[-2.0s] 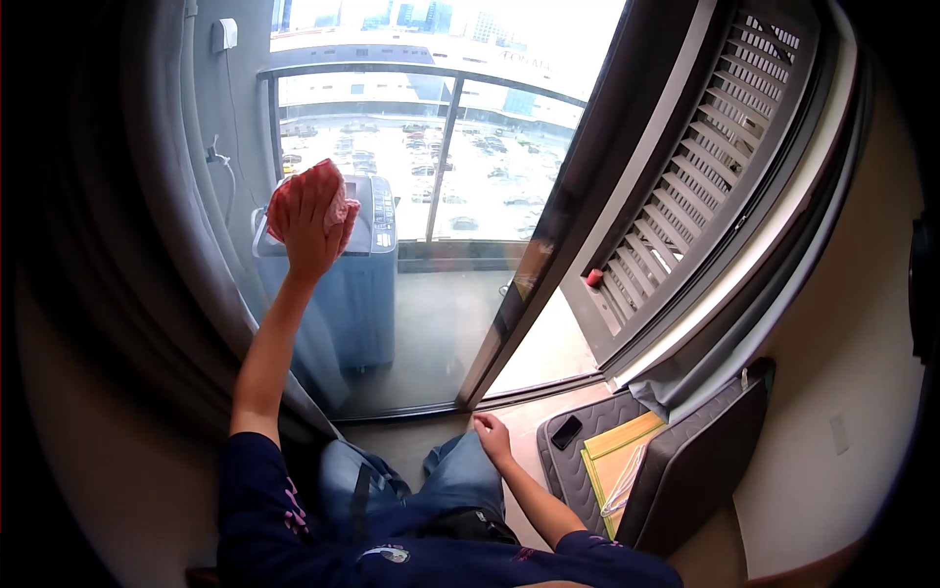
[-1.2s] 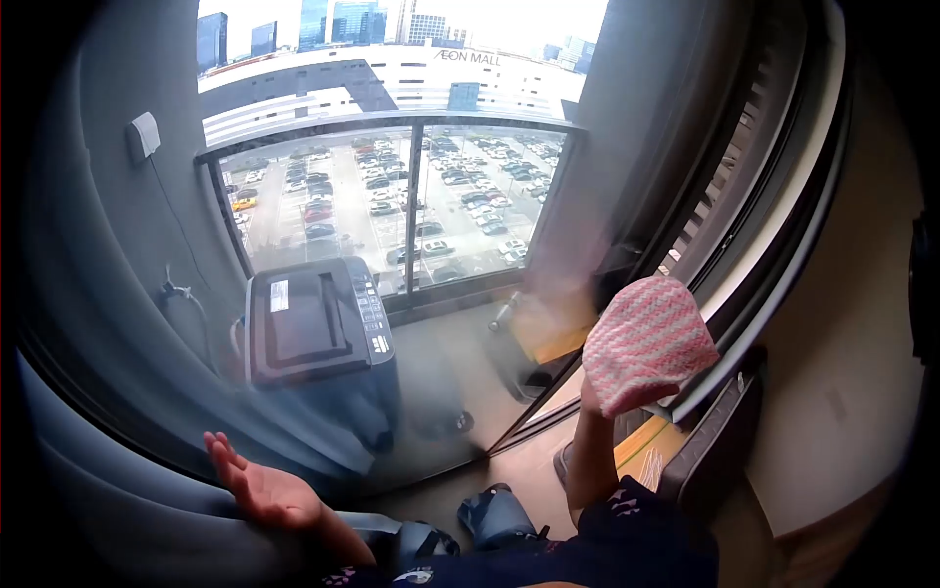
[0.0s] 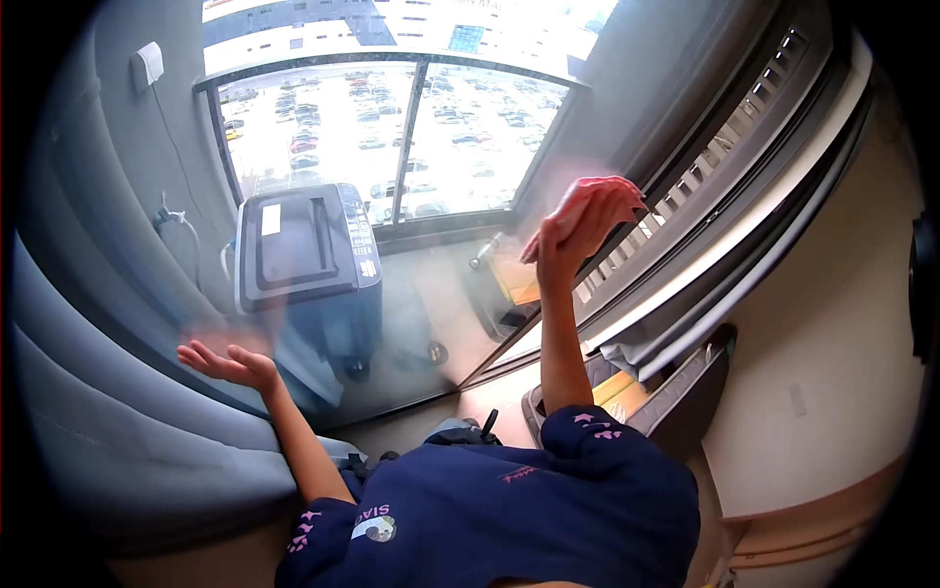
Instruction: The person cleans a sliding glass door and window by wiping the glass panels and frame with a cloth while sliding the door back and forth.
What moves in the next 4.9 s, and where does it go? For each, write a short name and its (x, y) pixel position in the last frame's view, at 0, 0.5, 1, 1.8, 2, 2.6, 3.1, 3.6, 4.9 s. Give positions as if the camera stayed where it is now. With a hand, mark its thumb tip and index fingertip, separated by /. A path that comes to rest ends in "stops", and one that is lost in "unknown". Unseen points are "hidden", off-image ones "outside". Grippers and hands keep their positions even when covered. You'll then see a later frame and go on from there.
pink and white striped cloth: (587, 215) (401, 299) (678, 128) (674, 75) (488, 252) (507, 240) (306, 373) (516, 260) (697, 79)
gray-blue curtain: (138, 429) (149, 423) (148, 425) (152, 430) (127, 423) (194, 455) stops
right hand: (542, 216)/(600, 190) (378, 330)/(371, 308) (638, 159)/(663, 147) (641, 72)/(694, 66) (452, 270)/(488, 228) (482, 261)/(500, 232) (554, 286)/(544, 260) (641, 201)/(622, 184) (635, 191)/(612, 176)

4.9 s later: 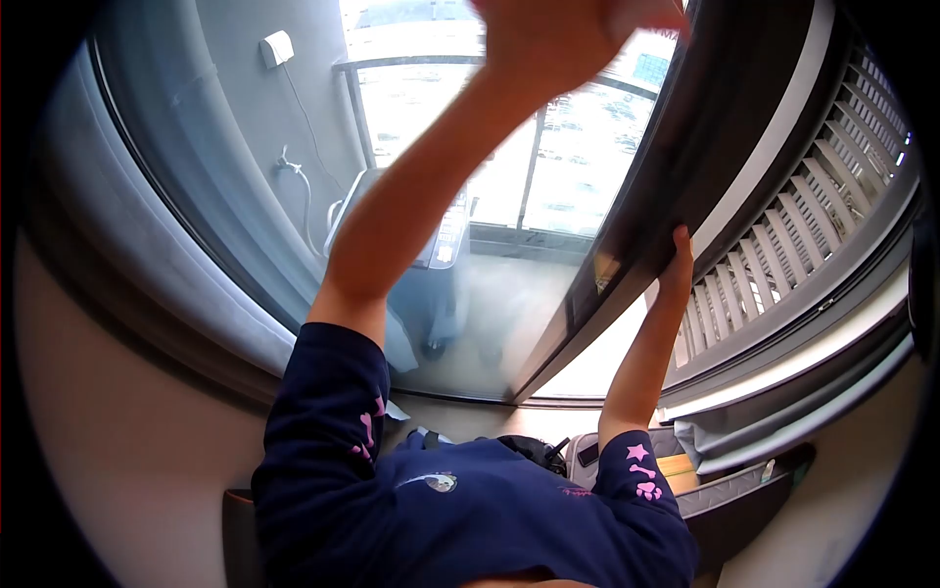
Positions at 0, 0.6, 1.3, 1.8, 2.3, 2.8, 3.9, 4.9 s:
pink and white striped cloth: (643, 18) (195, 153) (357, 274) (279, 159) (299, 213) (501, 281) (315, 301) (384, 260)
gray-blue curtain: (147, 265) (147, 265) (147, 265) (147, 265) (147, 265) (147, 265) (147, 265) (134, 242)
left hand: (636, 11)/outside (205, 111)/(205, 123) (384, 276)/(361, 259) (331, 144)/(286, 133) (337, 203)/(294, 186) (513, 291)/(524, 270) (322, 301)/(309, 292) (217, 250)/(204, 238)
right hand: (679, 226)/(669, 207) (690, 222)/(675, 203) (794, 159)/(790, 102) (699, 221)/(679, 204) (707, 222)/(689, 201) (705, 227)/(688, 207) (699, 246)/(697, 233) (360, 282)/(367, 247)

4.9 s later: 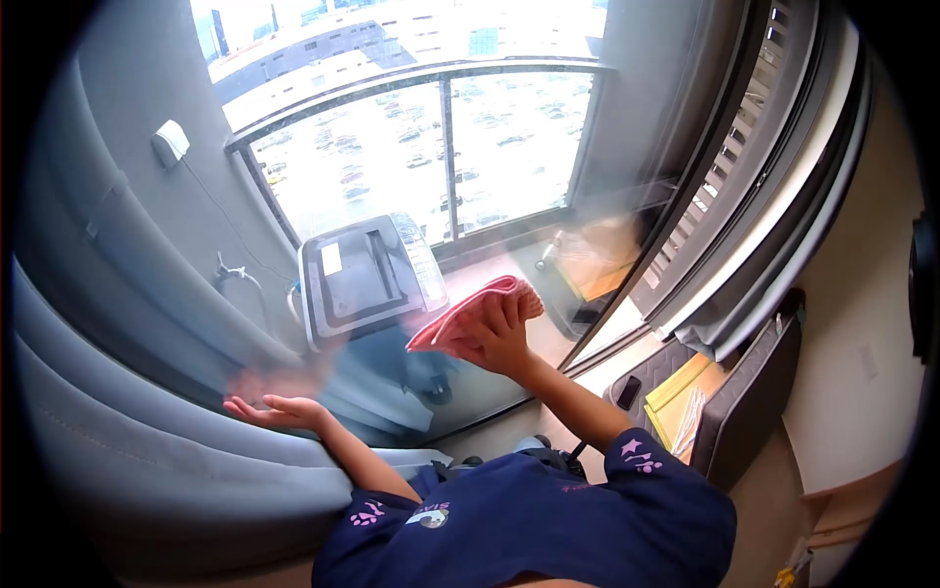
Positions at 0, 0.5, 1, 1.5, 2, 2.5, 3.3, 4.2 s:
pink and white striped cloth: (473, 313) (624, 79) (645, 204) (402, 341) (468, 185) (450, 385) (303, 118) (228, 119)
gray-blue curtain: (154, 448) (157, 446) (167, 446) (152, 444) (131, 452) (151, 457) stops
left hand: (261, 400)/(232, 396) (271, 401)/(238, 396) (273, 402)/(239, 397) (272, 399)/(237, 396) (298, 391)/(256, 389) (439, 395)/(445, 360) (360, 143)/(355, 70) (297, 109)/(252, 60)
right hand: (448, 347)/(459, 309) (646, 23)/outside (631, 184)/(673, 164) (390, 363)/(358, 349) (419, 229)/(418, 174) (508, 394)/(458, 353) (676, 186)/(651, 173) (676, 179)/(650, 174)

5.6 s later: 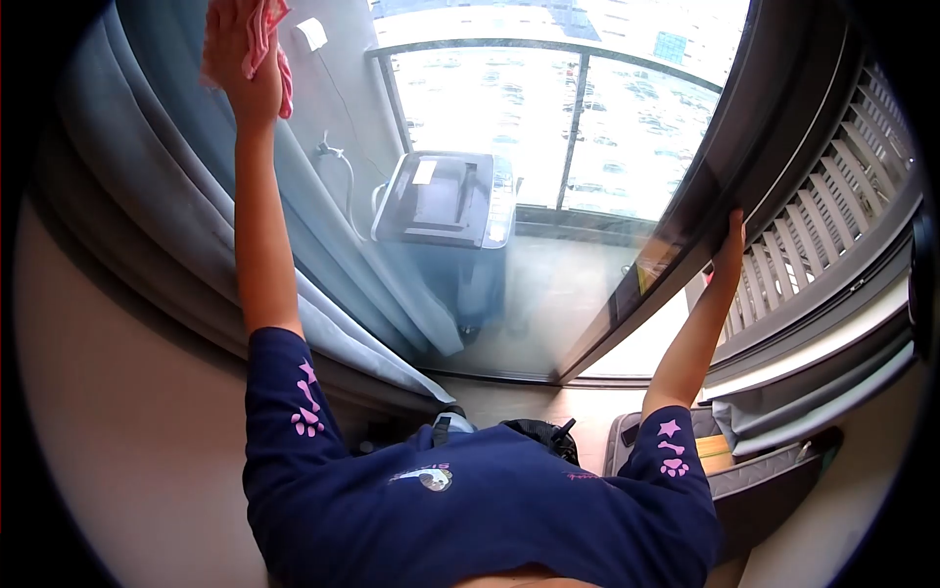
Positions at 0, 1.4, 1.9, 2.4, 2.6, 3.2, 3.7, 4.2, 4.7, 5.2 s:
pink and white striped cloth: (256, 44) (268, 76) (624, 274) (611, 250) (605, 239) (354, 40) (524, 297) (462, 53) (273, 64) (694, 75)
left hand: (303, 58)/(271, 27) (315, 59)/(299, 47) (638, 271)/(672, 265) unknown

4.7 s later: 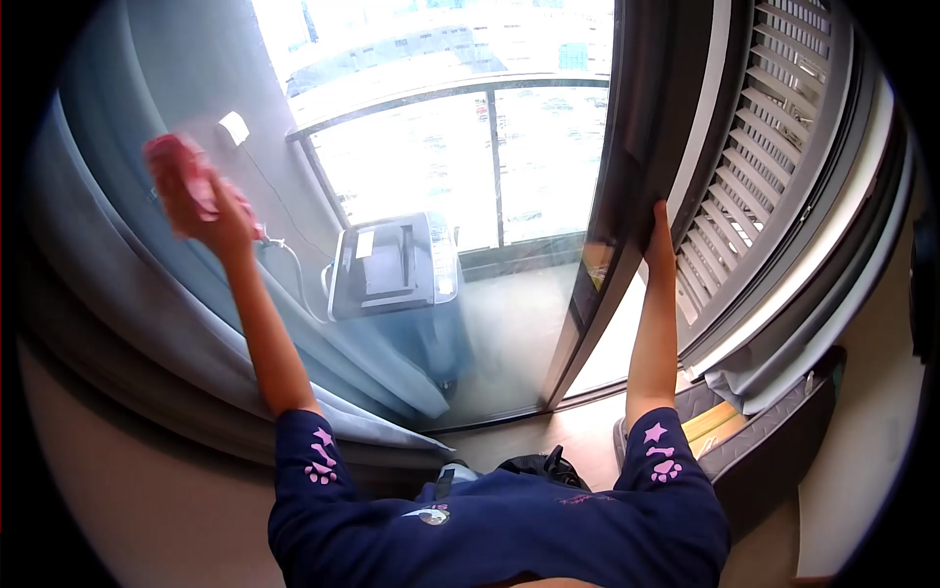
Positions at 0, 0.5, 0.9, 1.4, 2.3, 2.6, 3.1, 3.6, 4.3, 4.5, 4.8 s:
pink and white striped cloth: (194, 184) (566, 91) (548, 75) outside (156, 23) (143, 49) outside hidden (113, 54) (182, 140) hidden
gray-blue curtain: (162, 309) (162, 309) (162, 309) (104, 321) (109, 328) (108, 324) (108, 324) (110, 328) (113, 333) (112, 329) (112, 322)
left hand: (219, 174)/(196, 163) (584, 108)/(594, 67) (546, 158)/(567, 99) (112, 150)/(92, 141) (114, 196)/(93, 184) stops
right hand: (660, 201)/(642, 193) (678, 205)/(674, 188) (526, 124)/(572, 52) outside unknown

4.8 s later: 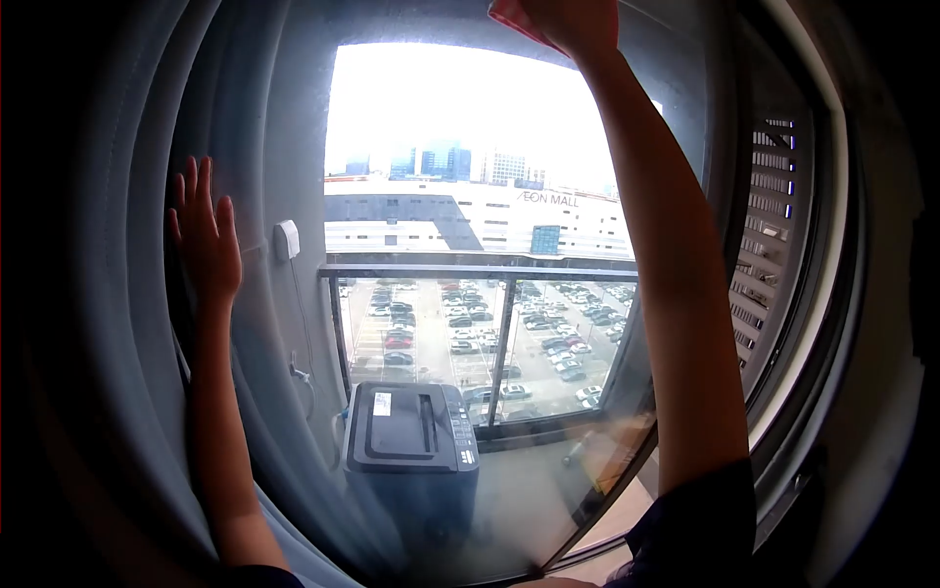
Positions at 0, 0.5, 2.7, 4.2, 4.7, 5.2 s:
pink and white striped cloth: (546, 18) (640, 65) hidden (452, 385) (494, 391) hidden
gray-blue curtain: (147, 378) (152, 364) hidden (145, 445) (147, 412) (149, 422)
right hand: outside (624, 44)/(633, 12) unknown

